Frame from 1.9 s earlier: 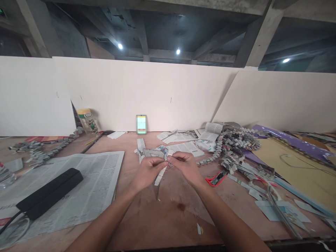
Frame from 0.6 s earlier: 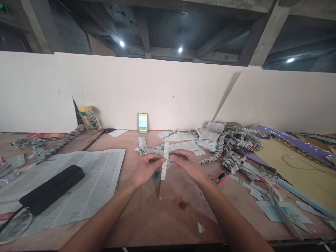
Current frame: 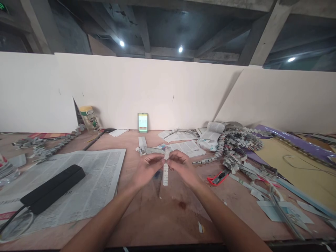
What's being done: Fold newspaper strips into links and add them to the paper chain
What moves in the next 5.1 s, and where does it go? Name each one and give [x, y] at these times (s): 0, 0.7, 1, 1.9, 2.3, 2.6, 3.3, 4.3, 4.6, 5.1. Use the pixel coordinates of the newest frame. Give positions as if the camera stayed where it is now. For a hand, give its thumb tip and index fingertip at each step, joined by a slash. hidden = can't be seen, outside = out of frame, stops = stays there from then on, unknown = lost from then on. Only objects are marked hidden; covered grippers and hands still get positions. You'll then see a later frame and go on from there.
folded newspaper strip: [166, 165] [168, 161] [166, 158] [166, 157] [166, 157] [165, 157] [166, 160] [162, 164] [162, 163] [160, 163]
left hand: [167, 160]/[167, 159] [172, 166]/[173, 170] [167, 162]/[169, 161] [161, 156]/[165, 156] [160, 157]/[165, 157] [162, 157]/[165, 157] [164, 162]/[167, 161] [162, 163]/[163, 167] [162, 163]/[165, 164] [163, 166]/[167, 162]
right hand: [167, 160]/[169, 161] [175, 158]/[168, 159] [173, 159]/[169, 155] [172, 158]/[173, 158] [172, 158]/[171, 156] [172, 157]/[171, 158] [170, 162]/[169, 161] [165, 163]/[170, 170] [166, 163]/[173, 171] [166, 162]/[171, 172]

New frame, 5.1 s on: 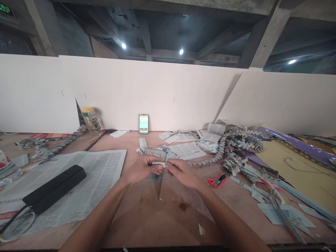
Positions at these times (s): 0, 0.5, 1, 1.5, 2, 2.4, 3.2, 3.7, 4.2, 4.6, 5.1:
folded newspaper strip: [160, 164] [162, 164] [163, 165] [162, 157] [163, 159] [158, 158] [165, 163] [165, 162] [170, 157] [174, 159] [175, 161]
left hand: [164, 167]/[167, 163] [166, 167]/[169, 163] [164, 164]/[168, 164] [161, 159]/[166, 152] [161, 159]/[166, 160] [156, 154]/[161, 150] [162, 162]/[166, 163] [166, 162]/[165, 156] [169, 163]/[168, 157] [167, 164]/[167, 160] [165, 161]/[164, 161]
right hand: [167, 163]/[172, 173] [168, 164]/[172, 175] [168, 165]/[174, 175] [168, 160]/[168, 171] [169, 160]/[167, 156] [168, 166]/[165, 166] [168, 166]/[166, 163] [168, 161]/[171, 161] [171, 158]/[169, 158] [171, 159]/[169, 158] [171, 160]/[169, 160]

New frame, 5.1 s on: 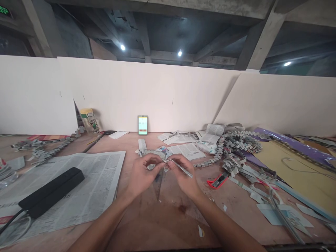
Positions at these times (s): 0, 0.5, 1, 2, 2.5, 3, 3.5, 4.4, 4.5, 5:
folded newspaper strip: [175, 163] [177, 163] [177, 163] [177, 162] [177, 162] [178, 162] [177, 164] [166, 169] [165, 169] [158, 170]
left hand: [165, 163]/[163, 163] [166, 163]/[165, 162] [166, 164]/[165, 163] [166, 163]/[165, 164] [166, 164]/[165, 166] [167, 163]/[166, 167] [166, 161]/[167, 165] [161, 160]/[164, 155] [160, 159]/[163, 156] [161, 159]/[155, 169]
right hand: [170, 162]/[169, 162] [171, 161]/[170, 161] [172, 161]/[170, 161] [170, 161]/[168, 159] [170, 160]/[169, 161] [170, 161]/[169, 163] [169, 161]/[170, 161] [165, 174]/[162, 171] [164, 176]/[159, 170] [165, 175]/[153, 172]

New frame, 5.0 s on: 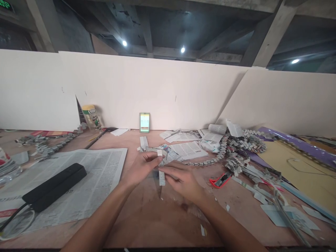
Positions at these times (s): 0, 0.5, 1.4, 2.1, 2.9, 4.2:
folded newspaper strip: [161, 168] [163, 161] [167, 161] [168, 159] [168, 160] [164, 167]
left hand: [163, 156]/[158, 166] [165, 156]/[161, 166] [166, 162]/[174, 157] [167, 162]/[169, 158] [166, 163]/[169, 162] [162, 171]/[162, 172]
right hand: [168, 173]/[156, 170] [166, 165]/[165, 167] [172, 157]/[171, 162] [173, 161]/[169, 159] [171, 164]/[169, 161] [168, 165]/[170, 170]

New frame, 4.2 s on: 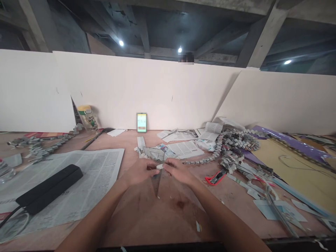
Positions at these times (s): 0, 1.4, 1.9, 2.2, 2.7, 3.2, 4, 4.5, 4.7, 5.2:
folded newspaper strip: [160, 167] [163, 157] [161, 156] [162, 154] [162, 159] stops
zigzag newspaper chain: [210, 160] [210, 162] [208, 163] [204, 163] [202, 164] stops
left hand: [158, 171]/[159, 171] [141, 157]/[143, 158] [154, 150]/[157, 149] [155, 150]/[155, 159] [160, 156]/[158, 161] [160, 157]/[156, 162] [156, 154]/[155, 159] [156, 152]/[156, 157] [155, 152]/[156, 157] [155, 158]/[156, 155]
right hand: [164, 164]/[166, 169] [164, 156]/[162, 155] [163, 154]/[157, 152] [164, 156]/[160, 149] [164, 160]/[160, 157] [164, 163]/[159, 157] [165, 160]/[163, 154] [165, 162]/[163, 153] [165, 162]/[163, 153] [164, 162]/[163, 161]

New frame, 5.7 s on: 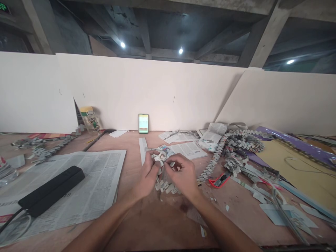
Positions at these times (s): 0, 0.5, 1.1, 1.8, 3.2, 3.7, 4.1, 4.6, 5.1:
zigzag newspaper chain: [209, 169] [210, 166] [210, 163] [210, 161] stops
left hand: [160, 160]/[160, 156] [159, 163]/[160, 158] [161, 170]/[160, 159] [160, 166]/[160, 159] [161, 165]/[162, 158] [161, 165]/[161, 157] [161, 166]/[161, 160] [163, 166]/[163, 159] [157, 153]/[157, 158]
right hand: [167, 164]/[166, 164] [166, 161]/[165, 158] [165, 163]/[166, 161] [166, 163]/[170, 162] [167, 162]/[172, 164] [168, 163]/[172, 164] [167, 163]/[172, 163] [167, 162]/[172, 163] [164, 171]/[161, 160]

